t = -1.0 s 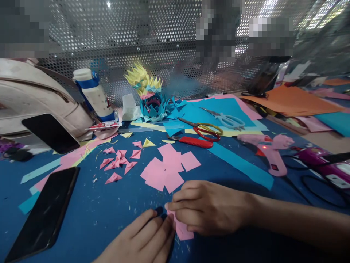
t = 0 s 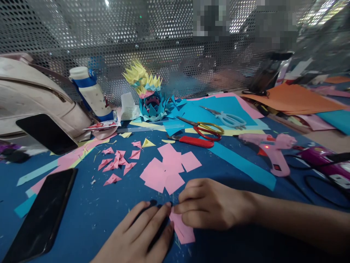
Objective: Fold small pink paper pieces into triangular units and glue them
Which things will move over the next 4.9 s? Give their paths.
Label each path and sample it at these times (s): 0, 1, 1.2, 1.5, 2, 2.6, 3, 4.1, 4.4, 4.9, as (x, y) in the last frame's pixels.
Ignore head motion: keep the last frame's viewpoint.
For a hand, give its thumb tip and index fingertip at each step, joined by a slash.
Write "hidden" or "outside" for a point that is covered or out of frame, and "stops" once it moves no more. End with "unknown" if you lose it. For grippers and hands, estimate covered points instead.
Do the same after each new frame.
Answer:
small pink folded paper piece: (182, 227) (182, 227) (182, 226) (182, 227) (182, 226) (183, 221) (182, 219) (185, 221) stops
left hand: (163, 242)/(171, 226) (173, 261)/(172, 227) outside/(172, 227) outside/(173, 226) outside/(175, 229) outside/(173, 225) outside/(174, 224) (172, 212)/(175, 215) (175, 212)/(175, 212) (173, 213)/(174, 210)
right hand: (188, 218)/(185, 219) (189, 220)/(188, 222) (193, 229)/(202, 226) (188, 229)/(190, 221) (182, 211)/(185, 214) (180, 210)/(184, 212) (187, 215)/(190, 215) (182, 213)/(183, 208) (184, 218)/(184, 210) (183, 220)/(186, 208)

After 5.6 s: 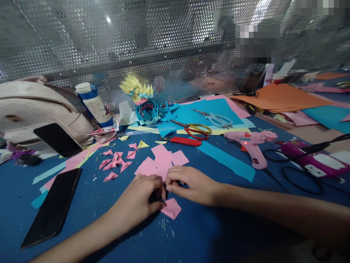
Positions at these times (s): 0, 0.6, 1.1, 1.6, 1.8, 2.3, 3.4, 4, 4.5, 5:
small pink folded paper piece: (171, 208) (166, 194) (164, 199) (167, 201) stops
left hand: (162, 202)/(164, 199) (165, 197)/(160, 196) (171, 201)/(161, 194) (157, 197)/(158, 194) (159, 214)/(163, 204) (156, 217)/(164, 205) (161, 222)/(165, 204) (156, 218)/(168, 208) stops
right hand: (168, 187)/(170, 193) (167, 187)/(169, 186) (168, 190)/(163, 188) (169, 193)/(164, 191) (169, 193)/(165, 193) (168, 192)/(163, 191) (170, 199)/(165, 195) (172, 183)/(174, 186) (171, 196)/(166, 194) (168, 194)/(170, 192)

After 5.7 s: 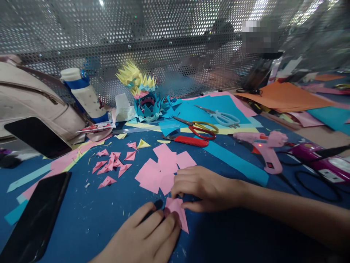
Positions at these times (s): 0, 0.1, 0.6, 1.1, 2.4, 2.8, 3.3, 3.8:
small pink folded paper piece: (178, 212) (177, 212) (177, 214) (177, 215) (179, 219) stops
left hand: (173, 237)/(180, 225) (171, 238)/(179, 228) (167, 248)/(176, 221) (168, 251)/(176, 223) (168, 241)/(174, 223) stops
right hand: (179, 206)/(174, 200) (179, 206)/(170, 195) (179, 205)/(173, 201) (180, 204)/(176, 201) (179, 204)/(180, 209) (179, 206)/(182, 210) (181, 206)/(177, 210) (178, 201)/(176, 203)

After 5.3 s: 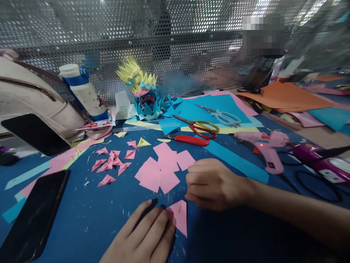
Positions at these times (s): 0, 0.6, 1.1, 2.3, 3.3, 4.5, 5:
left hand: (169, 237)/(175, 223) (166, 238)/(174, 227) (166, 238)/(174, 226) (170, 244)/(177, 230) (172, 238)/(179, 225) (173, 238)/(176, 223) (175, 246)/(177, 223)
right hand: (189, 197)/(197, 199) (190, 226)/(186, 217) (190, 218)/(182, 209) (186, 217)/(177, 217) (187, 214)/(186, 211) (185, 211)/(182, 205) (191, 213)/(199, 210)

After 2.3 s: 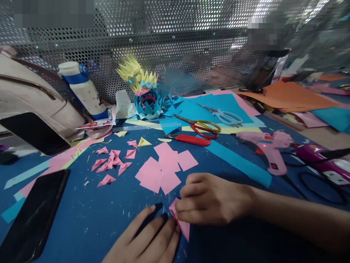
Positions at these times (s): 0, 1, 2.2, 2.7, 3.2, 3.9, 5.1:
left hand: (171, 247)/(178, 231) (173, 239)/(180, 226) (174, 240)/(177, 224) (176, 248)/(178, 225) (175, 243)/(179, 228) (175, 233)/(185, 218) (168, 237)/(176, 221)
right hand: (187, 218)/(178, 218) (189, 216)/(187, 212) (187, 213)/(183, 206) (193, 214)/(200, 211) (190, 218)/(187, 213) (188, 207)/(185, 209) (182, 206)/(180, 205)

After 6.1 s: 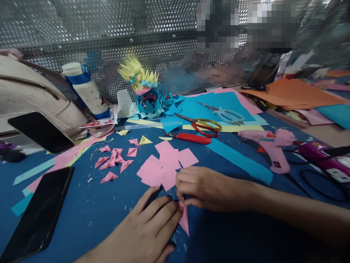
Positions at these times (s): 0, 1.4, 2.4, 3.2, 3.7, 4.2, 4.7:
small pink folded paper piece: (184, 217) (183, 218) (183, 214) (182, 212) (180, 210) (176, 208) (175, 213)
left hand: (183, 242)/(184, 211) (167, 223)/(177, 212) (174, 231)/(182, 216) (170, 226)/(182, 216) (161, 221)/(183, 214) (169, 212)/(174, 200) (173, 203)/(168, 220)
right hand: (182, 204)/(183, 203) (187, 214)/(182, 213) (181, 209)/(181, 202) (183, 207)/(182, 201) (183, 206)/(183, 202) (183, 207)/(183, 207) (177, 214)/(177, 212)

